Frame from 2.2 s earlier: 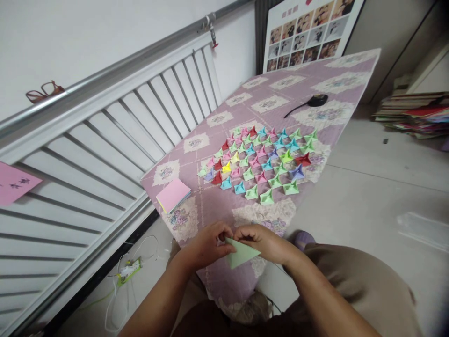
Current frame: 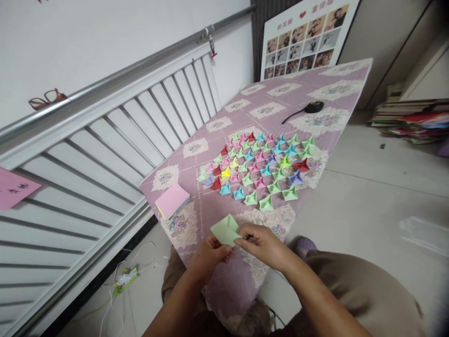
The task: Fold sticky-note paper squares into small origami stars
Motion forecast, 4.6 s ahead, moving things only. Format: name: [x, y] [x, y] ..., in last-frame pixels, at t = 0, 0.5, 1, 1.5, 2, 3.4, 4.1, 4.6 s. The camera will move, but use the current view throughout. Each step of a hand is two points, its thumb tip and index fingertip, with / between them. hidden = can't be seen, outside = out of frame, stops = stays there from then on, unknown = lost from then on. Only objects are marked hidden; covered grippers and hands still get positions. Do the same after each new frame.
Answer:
light green folded paper square: [226, 230] [229, 232] [237, 238] [233, 235] [235, 236] [236, 238] [228, 230] [229, 230]
left hand: [235, 247]/[231, 243] [235, 248]/[232, 249] [235, 253]/[237, 257] [235, 248]/[237, 256] [236, 250]/[235, 258] [238, 250]/[236, 252] [231, 241]/[230, 242] [232, 240]/[231, 239]
right hand: [235, 240]/[243, 245] [236, 238]/[241, 242] [238, 233]/[241, 237] [238, 233]/[245, 236] [238, 229]/[248, 235] [239, 227]/[248, 234] [237, 235]/[246, 241] [238, 231]/[247, 236]

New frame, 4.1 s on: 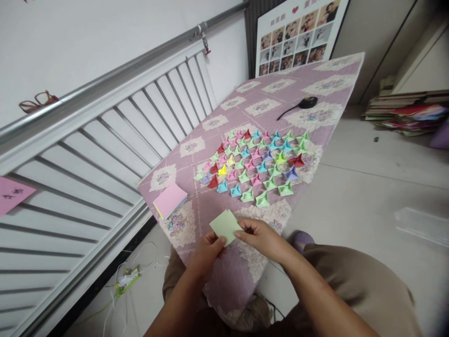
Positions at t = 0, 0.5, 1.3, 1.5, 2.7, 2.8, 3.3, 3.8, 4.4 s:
left hand: [228, 238]/[228, 238] [229, 236]/[229, 236] [234, 241]/[230, 245] [232, 238]/[229, 241] [235, 235]/[231, 238] [235, 235]/[231, 238] [234, 239]/[229, 244] [234, 241]/[229, 244] [237, 245]/[240, 241]
right hand: [234, 231]/[242, 237] [235, 228]/[243, 232] [235, 225]/[244, 230] [236, 222]/[241, 218] [228, 230]/[234, 234] [228, 230]/[235, 235] [233, 223]/[241, 231] [240, 215]/[246, 230] [231, 234]/[228, 230]

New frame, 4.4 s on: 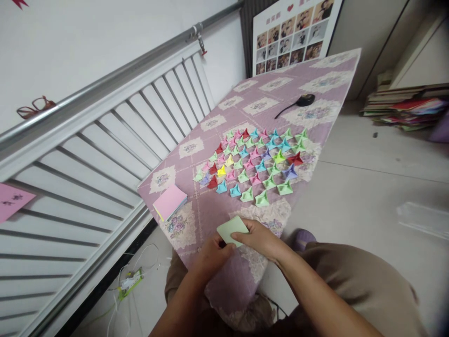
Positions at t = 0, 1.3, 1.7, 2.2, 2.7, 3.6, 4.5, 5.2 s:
light green folded paper square: [232, 231] [236, 235] [237, 231] [239, 227] [238, 228] [238, 229] [230, 228] [226, 221]
left hand: [236, 246]/[239, 242] [226, 229]/[223, 238] [225, 225]/[226, 235] [231, 237]/[230, 242] [230, 231]/[228, 237] [238, 238]/[238, 239] [227, 238]/[226, 243] [230, 235]/[230, 239]
right hand: [230, 234]/[227, 231] [234, 222]/[240, 230] [235, 218]/[241, 226] [240, 214]/[244, 222] [238, 216]/[243, 223] [239, 216]/[243, 224] [243, 210]/[244, 214] [231, 225]/[234, 229]

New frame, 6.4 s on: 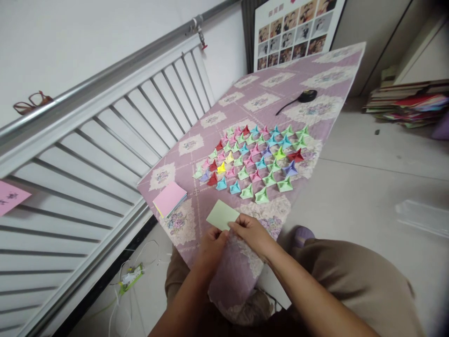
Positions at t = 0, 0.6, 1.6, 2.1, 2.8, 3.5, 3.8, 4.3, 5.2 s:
light green folded paper square: [222, 215] [231, 222] [229, 229] [220, 228] stops
left hand: [228, 232]/[226, 236] [234, 238]/[231, 243] [214, 231]/[215, 235] [207, 226]/[208, 230] [216, 239]/[216, 235] [217, 238]/[212, 218] [217, 238]/[212, 217] [216, 238]/[212, 216] [211, 227]/[212, 224]
right hand: [229, 222]/[236, 228] [233, 220]/[237, 224] [235, 226]/[231, 217] [225, 228]/[228, 221] [224, 226]/[225, 215] [220, 226]/[221, 216] [220, 226]/[221, 213] [220, 226]/[221, 215] [223, 225]/[224, 225]

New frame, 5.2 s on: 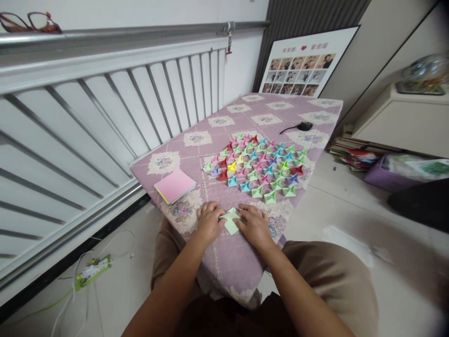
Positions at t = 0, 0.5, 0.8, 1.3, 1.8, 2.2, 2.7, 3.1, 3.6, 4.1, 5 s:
left hand: [224, 220]/[224, 216] [224, 218]/[224, 220] [223, 218]/[225, 219] [221, 220]/[224, 222] [221, 222]/[224, 222] [221, 222]/[225, 222] [220, 225]/[229, 221] [222, 226]/[229, 222] [218, 225]/[227, 221] [214, 221]/[219, 215] [229, 245]/[236, 230]
right hand: [237, 219]/[238, 218] [240, 221]/[238, 221] [240, 222]/[240, 224] [240, 224]/[240, 229] [241, 226]/[238, 228] [242, 226]/[239, 227] [243, 227]/[238, 226] [241, 229]/[233, 222] [233, 234]/[228, 224] [233, 234]/[228, 224] [246, 238]/[242, 227]

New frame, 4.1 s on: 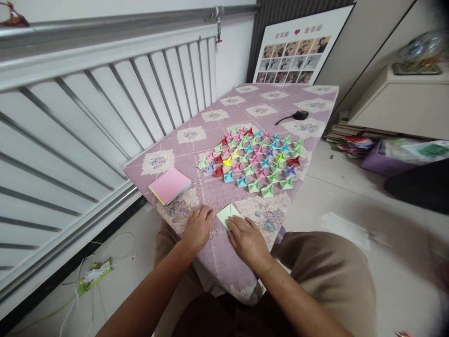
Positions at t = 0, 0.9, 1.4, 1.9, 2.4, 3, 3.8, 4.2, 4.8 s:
left hand: [210, 220]/[216, 213] [227, 243]/[233, 227] [227, 242]/[233, 226] [226, 243]/[232, 228] [226, 242]/[232, 228] [225, 242]/[232, 227] [226, 242]/[230, 221] [226, 242]/[232, 226] [225, 242]/[232, 227]
right hand: [230, 231]/[225, 222] [244, 235]/[239, 224] [234, 215]/[235, 206] [235, 214]/[236, 208] [236, 213]/[237, 212] [238, 217]/[235, 213] [236, 223]/[232, 223] stops

